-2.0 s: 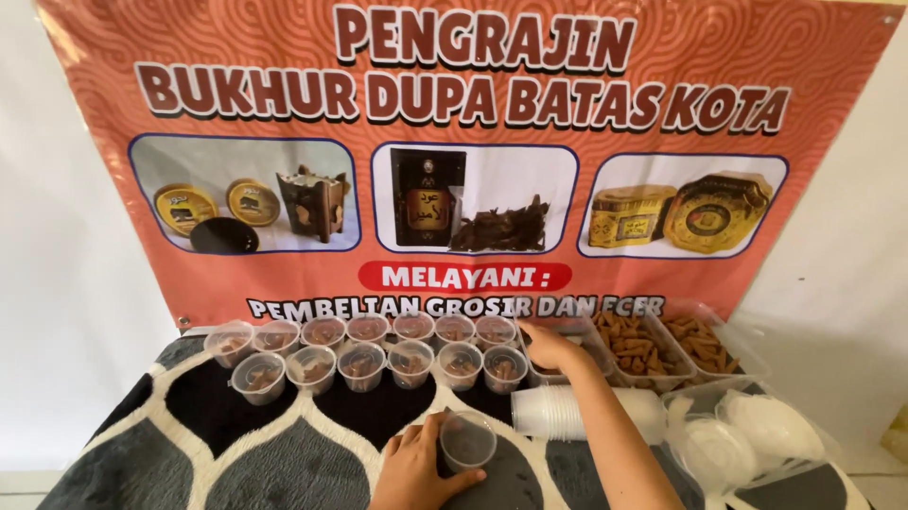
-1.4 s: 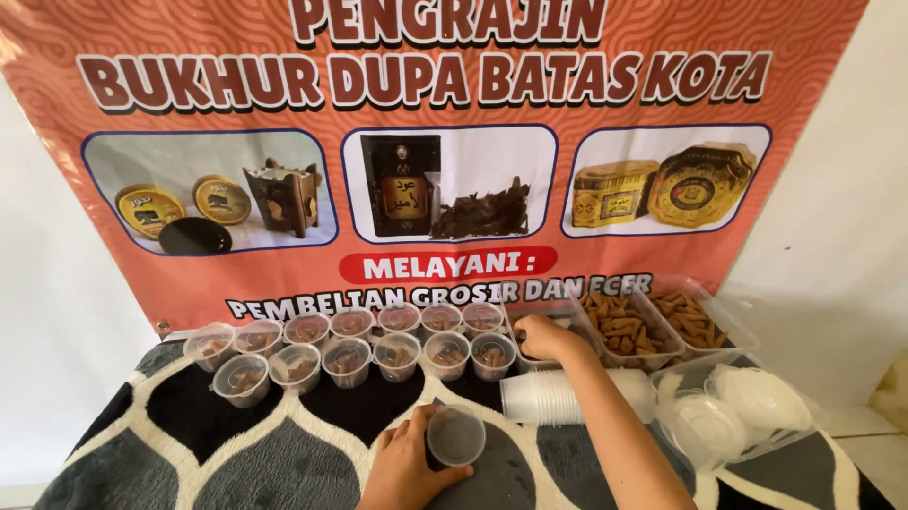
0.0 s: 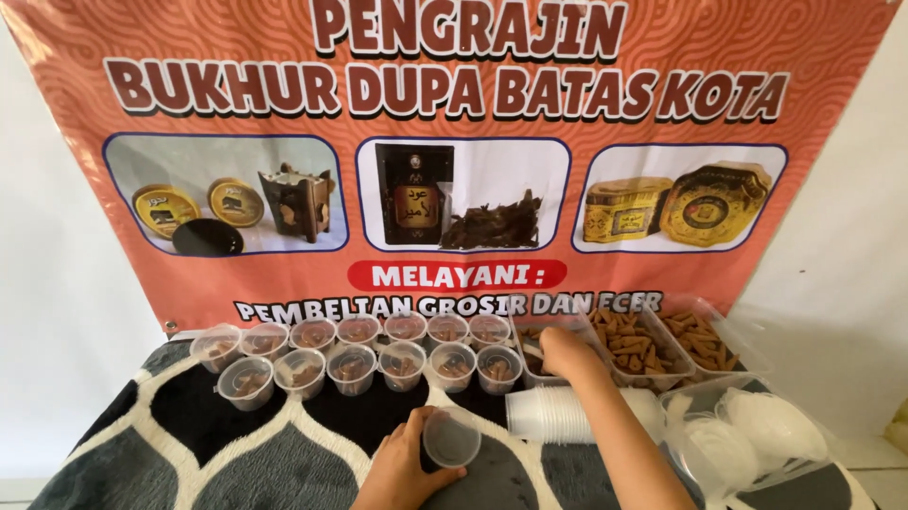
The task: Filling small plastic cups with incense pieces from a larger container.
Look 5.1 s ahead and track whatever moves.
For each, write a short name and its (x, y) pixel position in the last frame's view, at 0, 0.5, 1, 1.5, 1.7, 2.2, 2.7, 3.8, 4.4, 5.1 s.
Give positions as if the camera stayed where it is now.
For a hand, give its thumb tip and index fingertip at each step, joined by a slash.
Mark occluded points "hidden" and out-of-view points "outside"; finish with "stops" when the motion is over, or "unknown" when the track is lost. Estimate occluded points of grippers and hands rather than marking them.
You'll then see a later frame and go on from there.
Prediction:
small clear plastic cup: (451, 439) (446, 430) (444, 429) (433, 435) (433, 435) (437, 435) (449, 432) stops
brown incense cone: hidden hidden (520, 309) hidden hidden hidden (448, 442) stops
left hand: (464, 472)/(443, 415) (456, 460)/(438, 401) (456, 458)/(434, 399) (449, 456)/(437, 405) (448, 458)/(439, 406) (447, 460)/(440, 404) (454, 462)/(441, 403) stops
right hand: (556, 363)/(552, 364) (561, 360)/(548, 364) (516, 325)/(518, 309) (453, 435)/(445, 437) (452, 436)/(446, 439) (455, 431)/(450, 445) (541, 339)/(531, 327) (538, 366)/(529, 366) (537, 353)/(532, 357) (461, 415)/(457, 412)

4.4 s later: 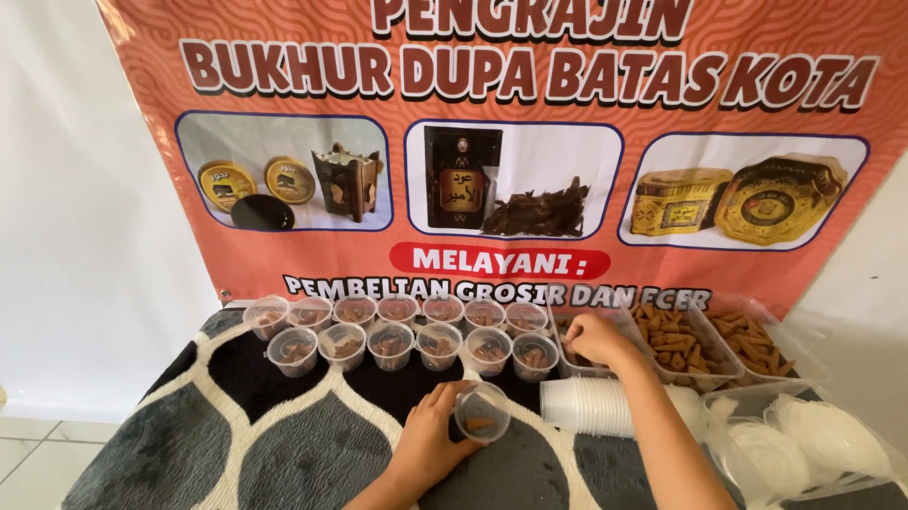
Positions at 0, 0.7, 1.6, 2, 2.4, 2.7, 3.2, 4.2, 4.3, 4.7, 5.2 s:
right hand: (574, 344)/(568, 347) (496, 396)/(493, 393) (497, 421)/(487, 431) (538, 344)/(531, 340) (589, 332)/(586, 347) (587, 347)/(577, 348) (591, 349)/(578, 363) (575, 351)/(572, 353) (574, 355)/(568, 354) (511, 398)/(504, 381) (494, 421)/(502, 427)

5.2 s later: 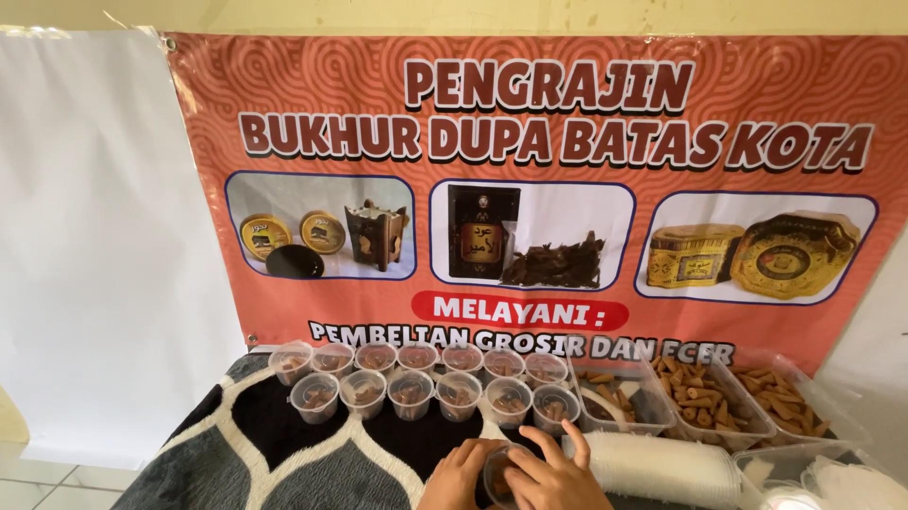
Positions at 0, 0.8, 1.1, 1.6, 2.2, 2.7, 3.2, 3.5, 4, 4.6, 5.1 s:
brown incense cone: hidden hidden hidden hidden (591, 363) (509, 458) hidden hidden hidden hidden hidden
brown incense cone: hidden hidden hidden hidden hidden hidden hidden hidden hidden (572, 373) (507, 481)
right hand: (508, 480)/(517, 488) (521, 478)/(512, 463) (600, 387)/(599, 383) (595, 406)/(590, 404) (595, 372)/(588, 374) (519, 476)/(508, 469) (520, 507)/(496, 491) (517, 474)/(516, 475) (599, 399)/(599, 420) (573, 396)/(564, 396) outside/(511, 506)

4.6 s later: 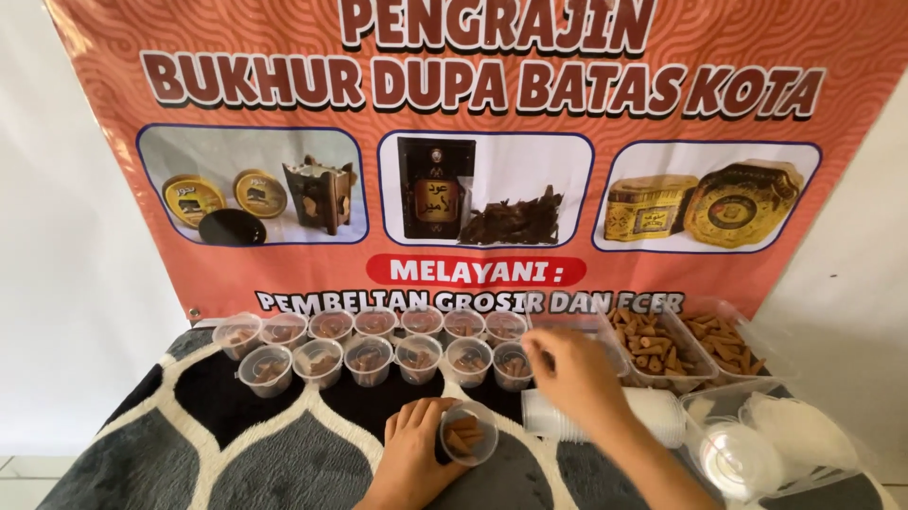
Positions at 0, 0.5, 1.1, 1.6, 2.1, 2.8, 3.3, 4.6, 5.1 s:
small clear plastic cup: (467, 433) (468, 437) (477, 448) (475, 446) (472, 439) (475, 437) (473, 445) (487, 436) (471, 430)
clear round plastic lid: hidden hidden (725, 442) (749, 431) (468, 452) (476, 428) (474, 436) (486, 427) (470, 422)
brown incense cone: (531, 330) (470, 437) hidden hidden hidden hidden hidden hidden hidden
left hand: (473, 459)/(458, 406) (475, 459)/(462, 408) (474, 471)/(474, 417) (475, 472)/(470, 413) (481, 481)/(461, 399) (476, 440)/(469, 410) (467, 435)/(464, 414) (485, 443)/(478, 417) (456, 416)/(460, 399)
right hand: (532, 352)/(523, 353) (476, 478)/(474, 460) (719, 438)/(723, 427) (767, 425)/(761, 418) (479, 504)/(478, 470) (485, 479)/(479, 454) (481, 412)/(460, 414) (500, 410)/(486, 403) (478, 427)/(480, 411)

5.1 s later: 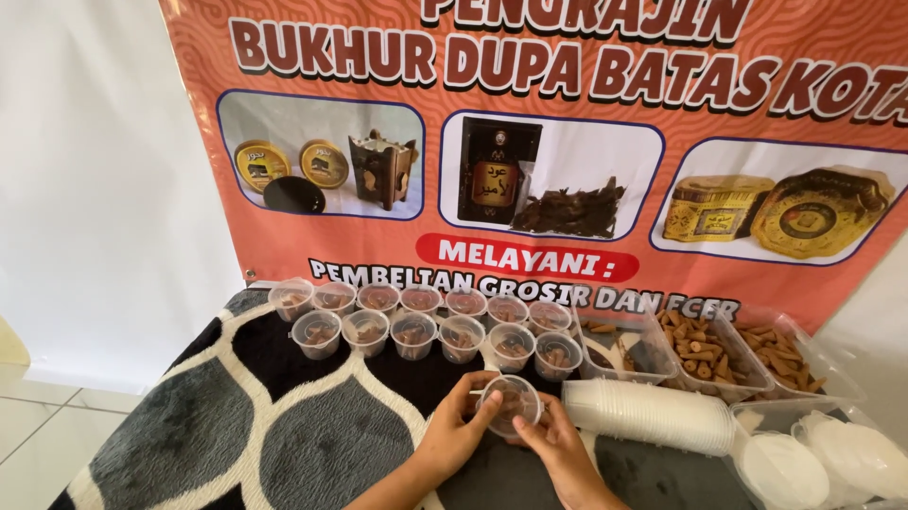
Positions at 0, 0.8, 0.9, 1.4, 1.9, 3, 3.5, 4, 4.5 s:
small clear plastic cup: (509, 411) (519, 422) (519, 423) (519, 426) (528, 410) (522, 430) (530, 410) (510, 429) (521, 424)
clear round plastic lid: (509, 404) (521, 416) (521, 417) (520, 420) (531, 404) (523, 423) (533, 406) (510, 423) (522, 417)
left hand: (498, 395)/(501, 380) (515, 414)/(513, 395) (514, 415)/(512, 395) (513, 415)/(512, 397) (519, 419)/(510, 387) (522, 428)/(517, 399) (522, 422)/(512, 392) (512, 408)/(513, 393) (523, 427)/(519, 386)
right hand: (517, 409)/(518, 395) (524, 408)/(520, 405) (523, 409)/(520, 406) (523, 410)/(521, 412) (537, 399)/(529, 390) (528, 406)/(520, 411) (542, 398)/(529, 389) (521, 411)/(513, 395) (530, 407)/(521, 392)

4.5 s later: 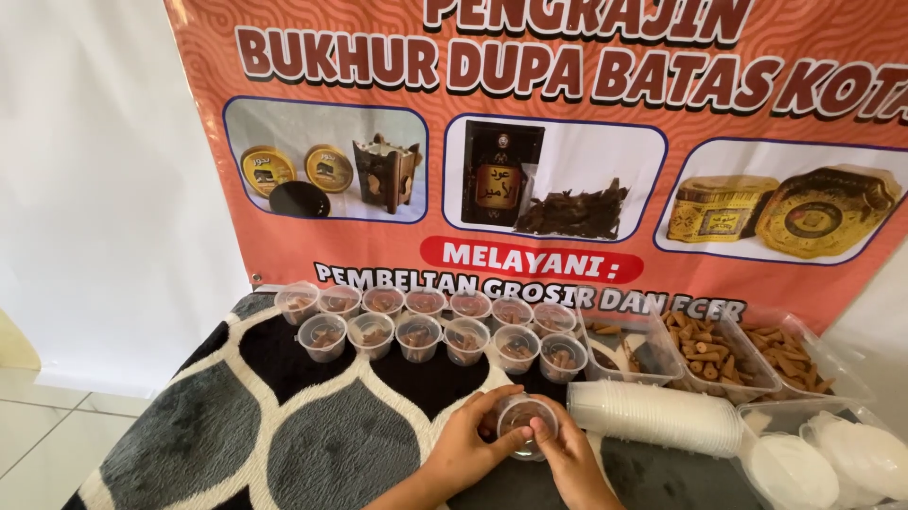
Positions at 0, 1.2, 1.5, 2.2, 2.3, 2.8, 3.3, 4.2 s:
small clear plastic cup: (525, 428) (502, 447) (377, 433) (264, 348) (264, 345) (265, 341) (272, 334) (276, 332)
clear round plastic lid: (526, 421) (502, 444) (379, 427) (264, 340) (264, 338) (264, 336) (271, 328) (275, 325)
left hand: (527, 430)/(522, 389) (503, 489)/(495, 429) (357, 474)/(391, 439) (274, 380)/(248, 358) (274, 377)/(241, 353) (266, 366)/(252, 333) (279, 359)/(259, 330) (270, 378)/(219, 334)
right hand: (534, 411)/(525, 396) (511, 427)/(505, 455) (501, 443)/(484, 455) (496, 450)/(483, 456) (496, 449)/(484, 456) (498, 449)/(484, 460) (498, 450)/(483, 458) (493, 457)/(480, 448)

